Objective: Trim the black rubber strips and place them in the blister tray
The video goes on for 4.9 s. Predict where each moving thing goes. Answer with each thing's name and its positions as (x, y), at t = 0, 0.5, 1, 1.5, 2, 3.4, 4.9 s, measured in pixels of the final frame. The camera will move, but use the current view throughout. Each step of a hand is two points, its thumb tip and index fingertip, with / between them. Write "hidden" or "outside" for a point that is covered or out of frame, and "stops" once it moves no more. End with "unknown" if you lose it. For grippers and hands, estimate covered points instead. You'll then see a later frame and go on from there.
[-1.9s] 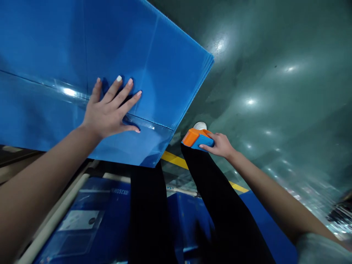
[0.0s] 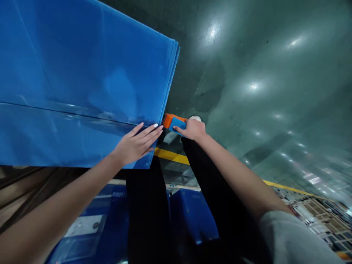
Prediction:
blue corrugated plastic box: (83, 88) (66, 92) (42, 82) (42, 82) (42, 82) (42, 82) outside
orange and blue tape dispenser: (175, 124) (194, 127) (223, 143) (100, 174) outside outside outside
left hand: (149, 144)/(158, 127) (168, 145)/(170, 131) unknown
right hand: (174, 127)/(186, 127) (185, 125)/(191, 127) (224, 145)/(226, 148) (101, 201)/(117, 178) outside outside outside

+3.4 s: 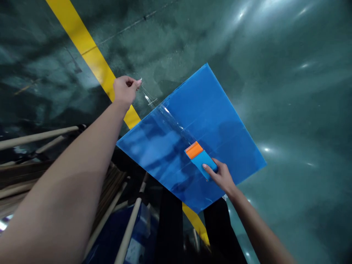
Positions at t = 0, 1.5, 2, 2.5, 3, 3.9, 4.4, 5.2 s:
blue corrugated plastic box: (193, 139) (200, 135) (218, 148) (240, 164) (241, 167) (230, 156) (221, 152) (205, 137)
orange and blue tape dispenser: (201, 160) (200, 159) (259, 223) (245, 209) (243, 208) (244, 208) (268, 210) hidden
left hand: (139, 81)/(137, 85) (171, 102)/(163, 104) unknown
right hand: (203, 164)/(205, 167) (203, 163)/(204, 164) (262, 229)/(258, 224) (250, 216)/(247, 210) (248, 214)/(246, 212) (247, 210)/(246, 213) (270, 210)/(259, 208) unknown

